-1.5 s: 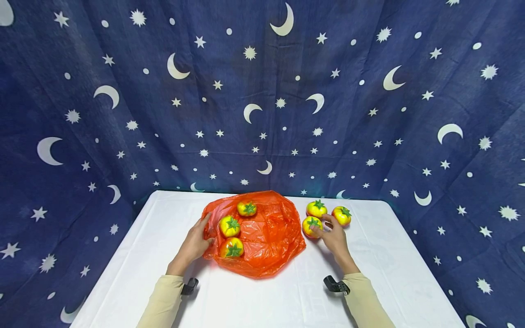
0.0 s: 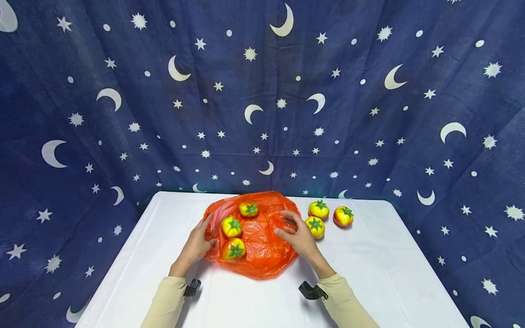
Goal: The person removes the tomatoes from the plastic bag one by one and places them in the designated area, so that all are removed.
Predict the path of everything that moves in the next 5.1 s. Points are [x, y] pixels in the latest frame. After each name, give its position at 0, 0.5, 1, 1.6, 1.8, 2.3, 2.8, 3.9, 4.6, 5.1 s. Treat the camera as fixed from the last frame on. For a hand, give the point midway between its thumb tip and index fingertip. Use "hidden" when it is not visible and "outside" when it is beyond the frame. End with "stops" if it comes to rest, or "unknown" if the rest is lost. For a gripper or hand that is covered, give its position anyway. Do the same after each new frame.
yellow-red tomato: [235, 250] [235, 250] [235, 250] [235, 250] [235, 250] [235, 249] [234, 248] [237, 242] [248, 233] [259, 227]
right hand: [280, 222] [263, 230] [255, 234] [242, 239] [238, 241] [233, 248] [233, 248] [234, 242] [246, 233] [257, 225]

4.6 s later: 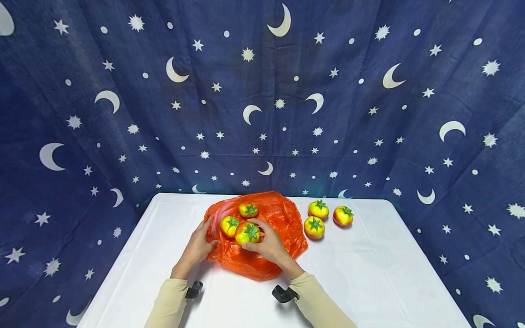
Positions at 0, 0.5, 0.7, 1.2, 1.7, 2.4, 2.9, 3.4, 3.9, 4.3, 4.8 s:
yellow-red tomato: [248, 234] [258, 227] [262, 225] [274, 224] [284, 223] [297, 222] [305, 220] [315, 218] [326, 220] [334, 222] [338, 227]
right hand: [246, 234] [257, 226] [260, 223] [273, 223] [284, 221] [298, 220] [306, 219] [316, 217] [328, 218] [335, 220] [341, 224]

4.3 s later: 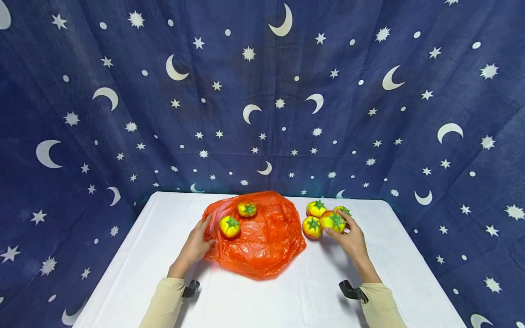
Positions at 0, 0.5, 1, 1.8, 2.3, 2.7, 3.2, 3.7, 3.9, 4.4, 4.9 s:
right hand: [334, 220] [339, 224] [341, 228] [338, 231] [338, 230] [343, 229] [339, 221] [327, 220] [320, 221] [299, 224] [279, 225]

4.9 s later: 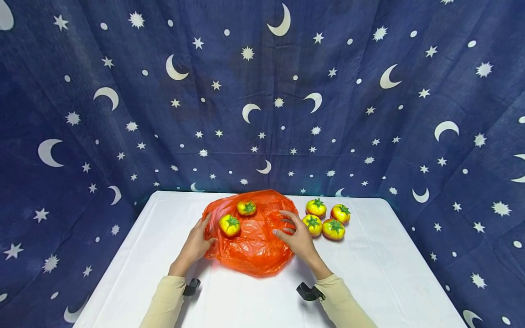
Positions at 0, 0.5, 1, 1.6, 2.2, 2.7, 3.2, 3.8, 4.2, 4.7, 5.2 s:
yellow-red tomato: [230, 225] [230, 225] [230, 225] [230, 225] [230, 225] [229, 225] [229, 225] [231, 224] [232, 223] [242, 226] [254, 229]
right hand: [278, 222] [261, 223] [247, 222] [237, 220] [233, 222] [232, 223] [231, 224] [231, 223] [234, 223] [242, 226] [255, 229]

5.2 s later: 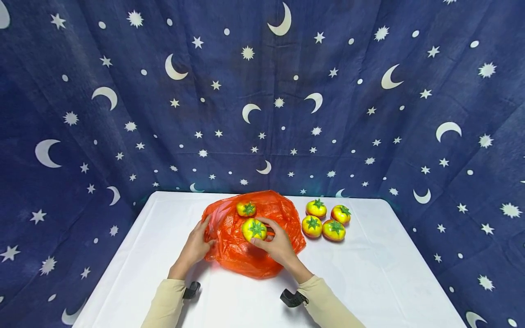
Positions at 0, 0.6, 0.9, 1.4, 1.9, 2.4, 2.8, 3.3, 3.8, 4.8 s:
yellow-red tomato: [254, 231] [270, 232] [277, 232] [288, 232] [300, 235] [306, 239] [311, 242] [313, 245] stops
right hand: [255, 230] [271, 232] [279, 232] [291, 233] [302, 236] [309, 239] [315, 242] [316, 244] stops

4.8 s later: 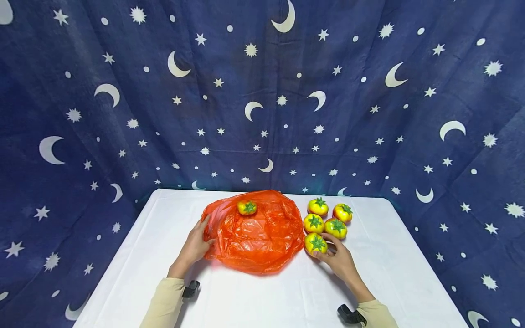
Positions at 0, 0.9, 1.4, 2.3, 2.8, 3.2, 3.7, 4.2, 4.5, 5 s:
right hand: [321, 244] [311, 226] [288, 221] [258, 210] [252, 208] [250, 205] stops

